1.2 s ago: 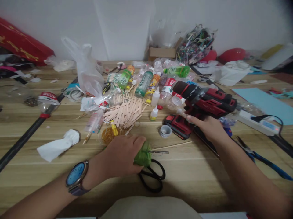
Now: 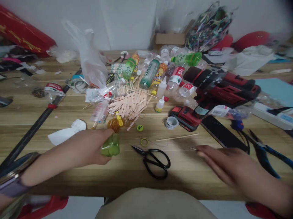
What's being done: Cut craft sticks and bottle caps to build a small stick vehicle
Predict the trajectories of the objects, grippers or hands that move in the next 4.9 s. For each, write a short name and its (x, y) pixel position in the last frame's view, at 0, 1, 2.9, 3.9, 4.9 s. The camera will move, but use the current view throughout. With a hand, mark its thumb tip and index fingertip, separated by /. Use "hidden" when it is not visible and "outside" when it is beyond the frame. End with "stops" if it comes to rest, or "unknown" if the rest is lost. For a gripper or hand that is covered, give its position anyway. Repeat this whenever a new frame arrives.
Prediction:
green plastic bottle: hidden (148, 153) (121, 132) stops
red and black cordless drill: (213, 97) (213, 97) hidden (224, 105) (226, 106)
thin metal drill bit: (194, 149) (160, 151) (166, 117) (175, 81) (180, 82)
right hand: (198, 160)/(188, 162) (167, 151)/(166, 161) unknown

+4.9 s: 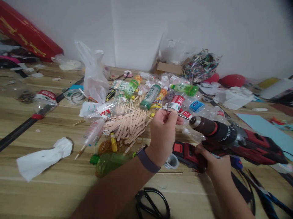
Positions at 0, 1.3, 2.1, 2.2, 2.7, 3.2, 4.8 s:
red and black cordless drill: (224, 146) (223, 143) (223, 145) (223, 145) (221, 144) (222, 145) (216, 140)
left hand: (175, 111)/(175, 115) (169, 115)/(166, 122) (168, 112)/(164, 119) (169, 113)/(165, 118) (166, 113)/(161, 120) (165, 114)/(163, 118) (122, 158)/(131, 139)
right hand: (195, 143)/(199, 150) (196, 141)/(199, 149) (194, 141)/(197, 149) (194, 141)/(197, 149) (194, 146)/(195, 144) (193, 146)/(194, 146) (192, 138)/(195, 140)

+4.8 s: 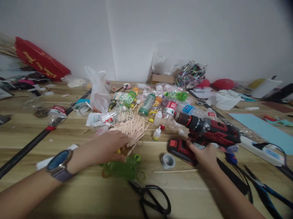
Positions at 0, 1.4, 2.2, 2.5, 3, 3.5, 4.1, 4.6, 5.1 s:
green plastic bottle: (119, 167) (131, 162) (128, 155) (128, 153) (147, 163) (147, 166) (138, 164) (144, 170) (148, 172)
long wooden skewer: (175, 171) (175, 171) (189, 194) (160, 184) (151, 173) (153, 173) (145, 171) (146, 173) (150, 176)
left hand: (126, 156)/(133, 140) (128, 157)/(133, 154) (119, 146)/(126, 145) (118, 146)/(125, 143) (148, 168)/(145, 162) (151, 168)/(154, 169) (145, 173)/(142, 168) (148, 174)/(151, 168) (152, 178)/(153, 166)
right hand: (186, 137)/(189, 139) (152, 192)/(143, 176) (203, 209)/(199, 202) (183, 207)/(174, 198) (163, 190)/(157, 197) (163, 185)/(170, 192) (162, 193)/(160, 203) (163, 195)/(166, 214) (162, 193)/(164, 215)

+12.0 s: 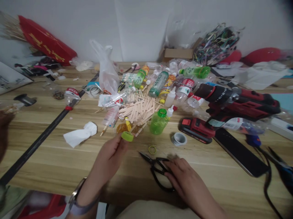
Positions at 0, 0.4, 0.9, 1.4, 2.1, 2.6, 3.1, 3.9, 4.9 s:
long wooden skewer: (130, 135) (122, 141) (121, 151) (123, 144) stops
green bottle cap: (127, 136) (119, 146) (121, 151) stops
black scissors: (159, 169) (157, 172) (180, 177) (201, 169) (199, 152) (198, 157) stops
few wooden craft sticks: hidden hidden hidden hidden hidden hidden hidden (130, 99) (139, 149)
left hand: (129, 139)/(131, 146) (115, 148)/(119, 145) (113, 152)/(118, 144) (151, 158)/(154, 155) (147, 115)/(144, 112) unknown
right hand: (168, 172)/(162, 165) (168, 176)/(158, 166) (193, 186)/(183, 173) (218, 176)/(202, 169) (182, 162)/(172, 159) unknown

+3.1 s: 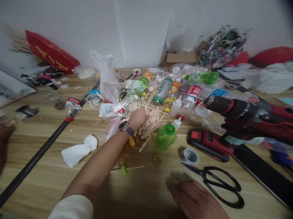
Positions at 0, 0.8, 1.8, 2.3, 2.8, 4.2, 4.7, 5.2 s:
few wooden craft sticks: hidden (132, 108) (143, 172) (175, 213) outside (170, 183) (161, 176) (155, 170)
left hand: (149, 116)/(147, 113) (141, 110)/(139, 109) (130, 116)/(129, 111) (169, 210)/outside (180, 215)/outside (165, 199)/(163, 201) (153, 184)/(157, 191) (169, 200)/(165, 198)
right hand: (179, 194)/(170, 192) (170, 194)/(164, 197) (150, 189)/(147, 201) (176, 209)/outside (199, 218)/(183, 218) (182, 178)/(179, 187) (249, 173)/(249, 175) (229, 195)/(211, 178)

